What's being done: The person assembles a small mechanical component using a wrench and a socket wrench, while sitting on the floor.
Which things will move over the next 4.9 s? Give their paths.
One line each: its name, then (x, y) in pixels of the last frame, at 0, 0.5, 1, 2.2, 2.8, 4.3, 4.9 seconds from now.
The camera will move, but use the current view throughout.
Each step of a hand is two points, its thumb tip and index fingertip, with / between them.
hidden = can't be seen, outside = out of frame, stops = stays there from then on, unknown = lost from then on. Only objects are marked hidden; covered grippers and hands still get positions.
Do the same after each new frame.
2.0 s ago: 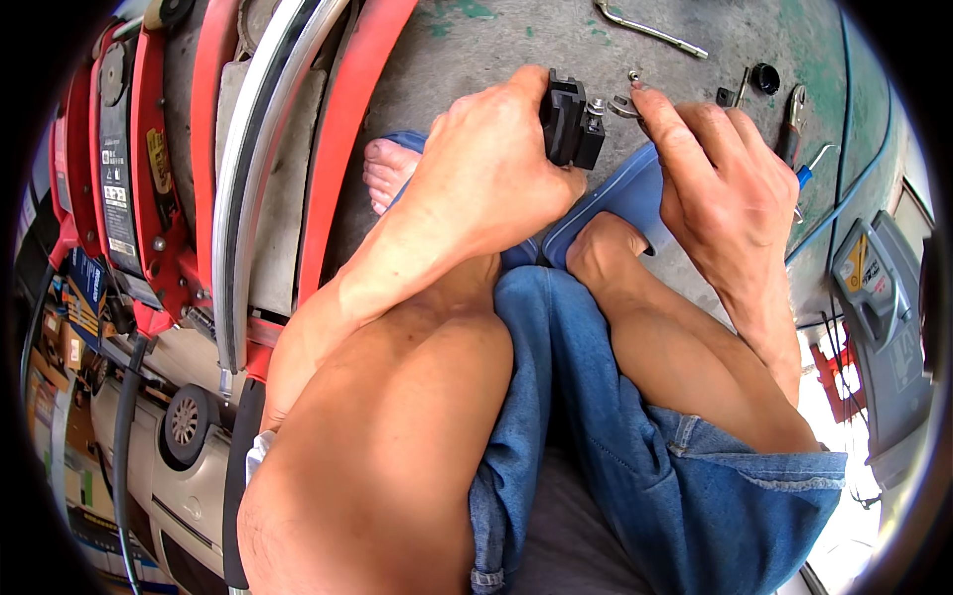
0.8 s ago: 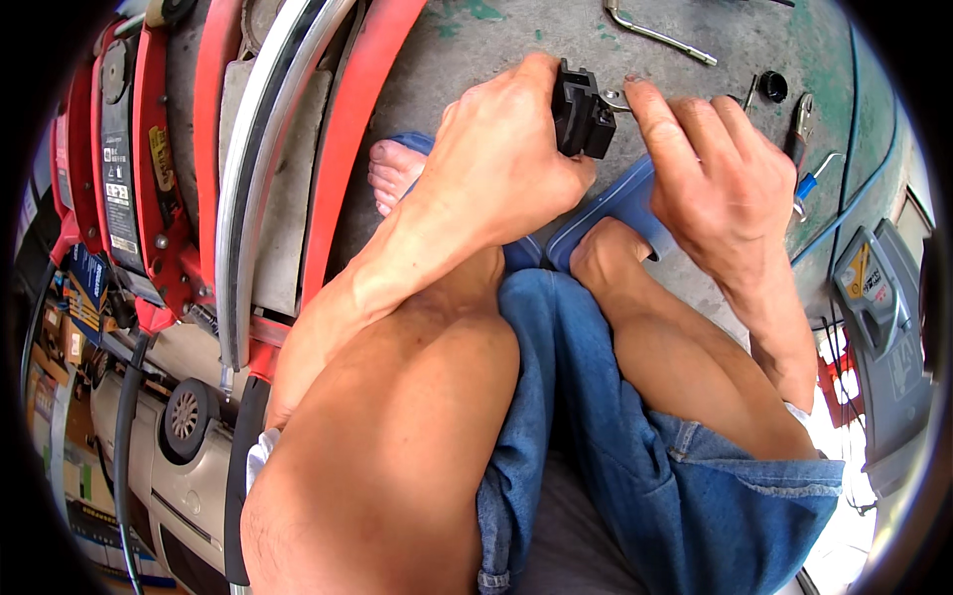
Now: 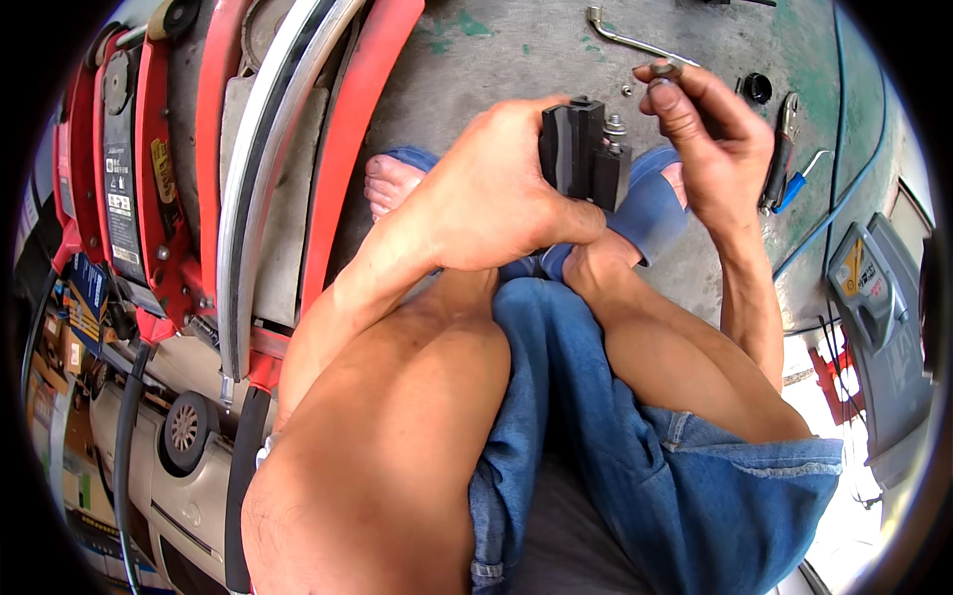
black plastic clamp block with bolt: (582, 153) (584, 162) (569, 155) (538, 196) (546, 186) (552, 188) (554, 188)
silver combination wrench: (666, 74) (663, 137) (656, 134) (606, 156) (616, 142) (630, 154) (636, 153)
small metal nut: (615, 123) (608, 148) hidden (562, 180) (571, 161) (580, 171) (582, 172)
left hand: (586, 227)/(597, 161) (560, 204)/(550, 138) (549, 197)/(533, 138) (524, 232)/(522, 175) (530, 225)/(522, 171) (537, 234)/(528, 183) (537, 232)/(527, 180)
right hand: (644, 94)/(641, 68) (606, 160)/(607, 111) (593, 157)/(597, 110) (566, 183)/(559, 151) (572, 165)/(571, 140) (585, 174)/(579, 139) (586, 171)/(583, 132)

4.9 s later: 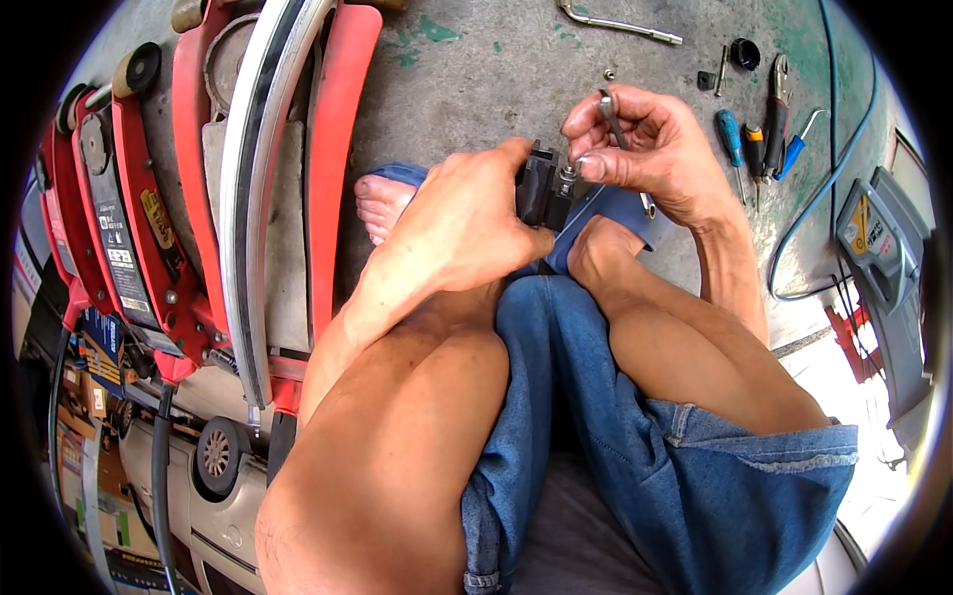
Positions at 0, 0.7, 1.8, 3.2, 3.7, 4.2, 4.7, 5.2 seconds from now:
black plastic clamp block with bolt: (543, 189) (542, 191) (541, 182) (521, 149) (519, 132) (517, 134) (522, 126) (527, 121)
silver combination wrench: (622, 144) (615, 146) (621, 143) (637, 112) (543, 131) (537, 146) (649, 88) (690, 98)
small metal nut: (569, 171) (562, 174) hidden (545, 133) (544, 123) (544, 111) (543, 98) (555, 102)
left hand: (532, 236)/(516, 183) (530, 234)/(515, 176) (530, 229)/(509, 170) (522, 193)/(496, 146) (509, 174)/(475, 137) (510, 178)/(486, 136) (549, 195)/(550, 121) (531, 172)/(518, 66)
right hand: (573, 170)/(565, 129) (561, 177)/(558, 144) (559, 176)/(560, 135) (587, 122)/(594, 106) (601, 144)/(556, 90) (589, 135)/(567, 103) (657, 97)/(644, 83) (625, 50)/(623, 35)

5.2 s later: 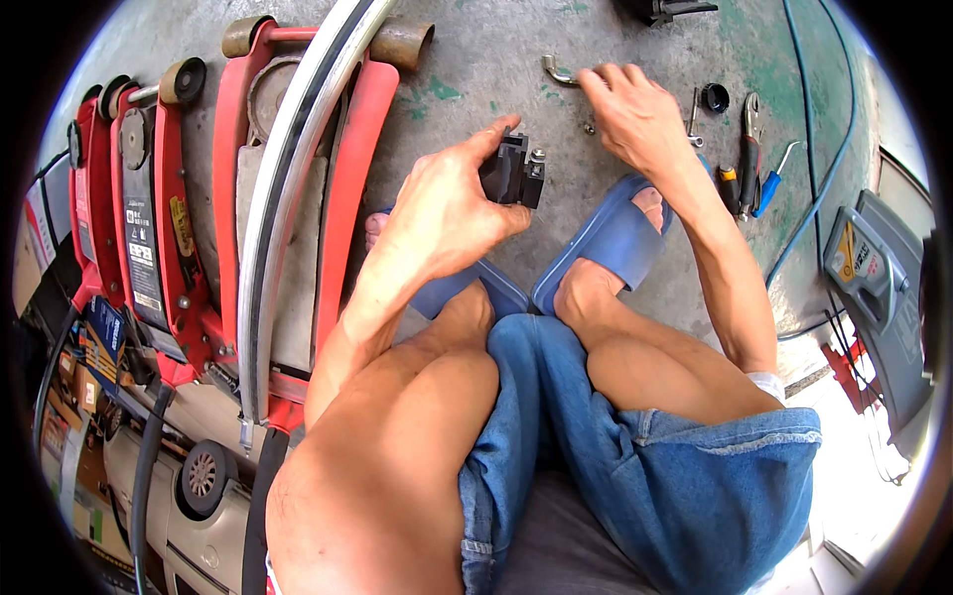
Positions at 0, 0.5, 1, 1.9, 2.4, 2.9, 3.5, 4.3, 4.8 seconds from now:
black plastic clamp block with bolt: (514, 171) (513, 183) (522, 195) (523, 209) (525, 198) (525, 189) (540, 158) (498, 157) (492, 158)
L-shaped socket wrench: (573, 79) (588, 101) (580, 121) (585, 120) (582, 100) (582, 96) (599, 140) (565, 108) (560, 104)
left hand: (516, 215)/(509, 124) (504, 222)/(510, 131) (510, 231)/(518, 146) (519, 249)/(532, 179) (519, 238)/(532, 172) (523, 230)/(530, 167) (533, 188)/(536, 159) (498, 193)/(506, 137) (495, 192)/(481, 168)
right hand: (606, 107)/(603, 93) (618, 25)/(605, 10) (593, 37)/(583, 2) (594, 6)/(551, 30) (598, 9)/(558, 30) (600, 22)/(571, 35) (548, 145)/(565, 139) (511, 130)/(527, 122) (513, 134)/(519, 119)

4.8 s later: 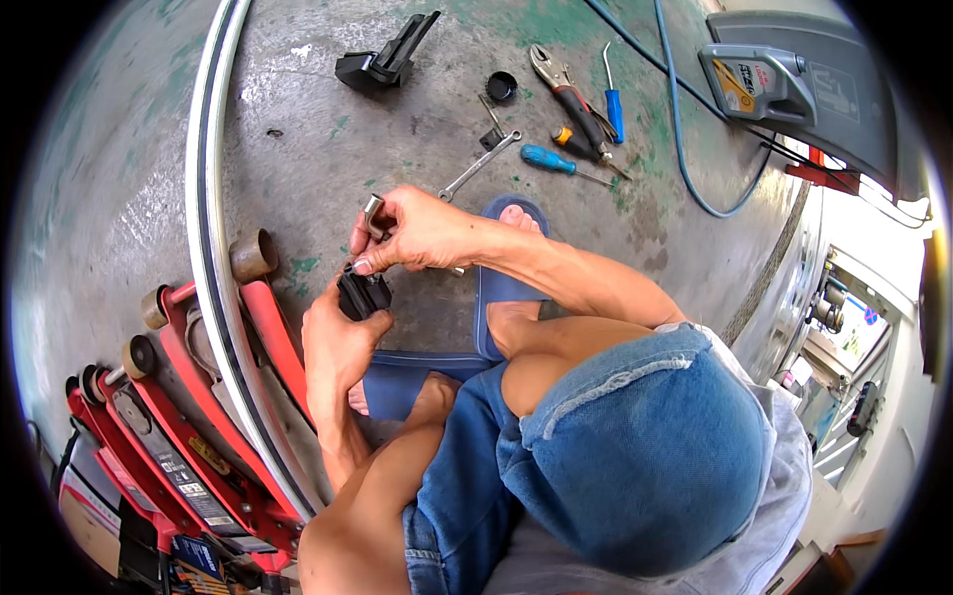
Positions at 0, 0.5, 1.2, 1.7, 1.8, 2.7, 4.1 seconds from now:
black plastic clamp block with bolt: (363, 293) (368, 289) (371, 288) (377, 284) (377, 285) (385, 283) (386, 287)
L-shaped socket wrench: (375, 217) (377, 220) (382, 225) (404, 240) (401, 243) (406, 247) (418, 252)
left hand: (381, 317)/(362, 304) (384, 315)/(362, 276) (388, 317)/(367, 276) (392, 315)/(371, 272) (392, 317)/(372, 272) (399, 315)/(377, 268) (401, 318)/(383, 279)
right hand: (356, 273)/(356, 255) (359, 273)/(361, 255) (365, 268)/(365, 252) (372, 267)/(372, 247) (372, 266)/(371, 246) (375, 266)/(373, 246) (388, 260)/(384, 250)

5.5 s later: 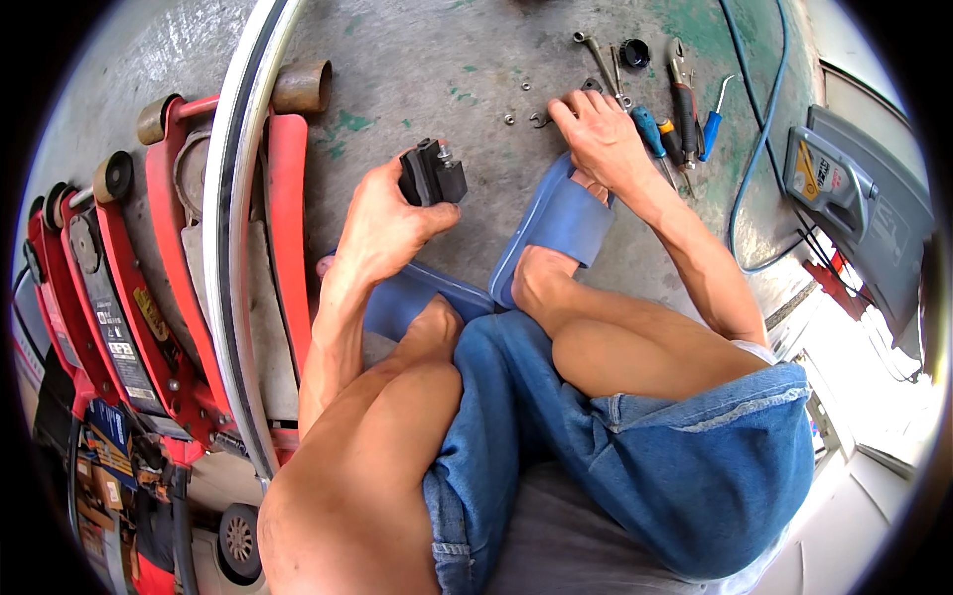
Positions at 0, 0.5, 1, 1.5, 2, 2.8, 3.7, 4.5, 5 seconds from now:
black plastic clamp block with bolt: (432, 174) (434, 172) (426, 174) (431, 169) (437, 161) (436, 196) (435, 162) (438, 153) (437, 182)
silver combination wrench: (546, 119) (548, 123) (504, 135) (464, 148) (457, 149) (470, 161) (464, 138) (628, 167) (472, 144)
left hand: (451, 215)/(442, 161) (450, 208)/(428, 186) (446, 210)/(418, 189) (446, 202)/(410, 176) (438, 193)/(405, 173) (460, 241)/(473, 193) (442, 193)/(415, 176) (437, 184)/(405, 169) (468, 232)/(469, 202)
right hand: (575, 133)/(565, 116) (576, 124)/(562, 113) (542, 155)/(511, 128) (505, 172)/(482, 137) (494, 171)/(487, 146) (493, 170)/(472, 154) (513, 159)/(487, 121) (494, 160)/(488, 138) (494, 149)/(477, 138)

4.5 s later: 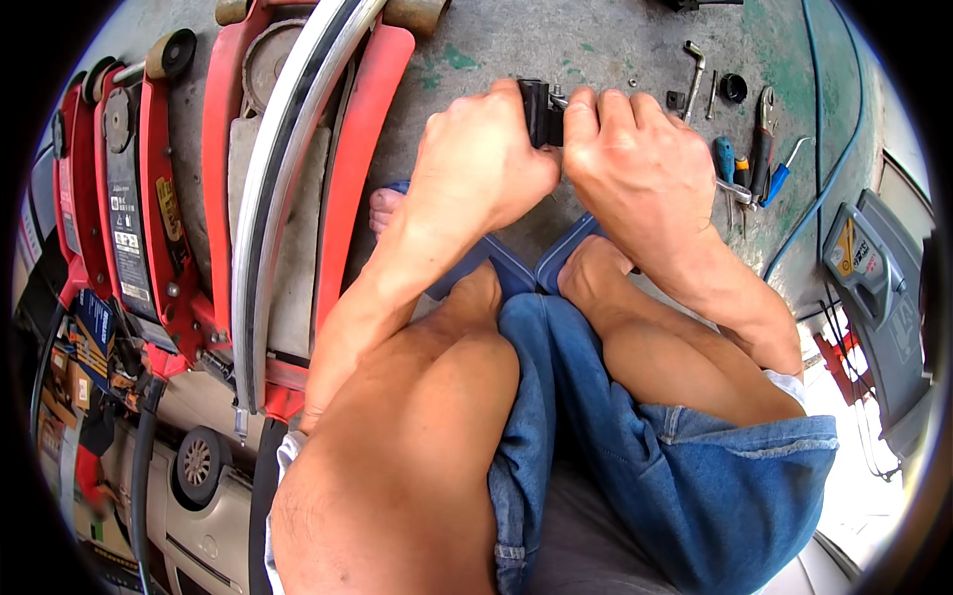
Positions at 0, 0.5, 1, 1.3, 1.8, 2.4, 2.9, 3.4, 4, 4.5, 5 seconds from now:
black plastic clamp block with bolt: (541, 115) (541, 141) (542, 121) (541, 111) (533, 110) (539, 123) (544, 111) (530, 111) (547, 149) (562, 147) (559, 129)
silver combination wrench: (725, 186) (583, 116) (581, 96) (574, 98) (559, 96) (588, 105) (574, 98) (564, 99) (588, 128) (608, 124) (591, 110)
left hand: (533, 144)/(500, 121) (561, 199)/(564, 171) (546, 158)/(516, 134) (546, 153)/(508, 122) (521, 142)/(491, 122) (562, 182)/(555, 162) (536, 148)/(507, 120) (527, 150)/(500, 115) (556, 203)/(542, 181) (565, 203)/(549, 173) (553, 170)/(526, 136)
right hand: (599, 138)/(601, 116) (600, 128)/(590, 112) (622, 134)/(601, 88) (625, 140)/(588, 87) (594, 129)/(589, 102) (607, 119)/(591, 101) (610, 135)/(601, 97) (593, 126)/(586, 103) (585, 132)/(587, 114) (617, 133)/(603, 114) (639, 135)/(604, 96)

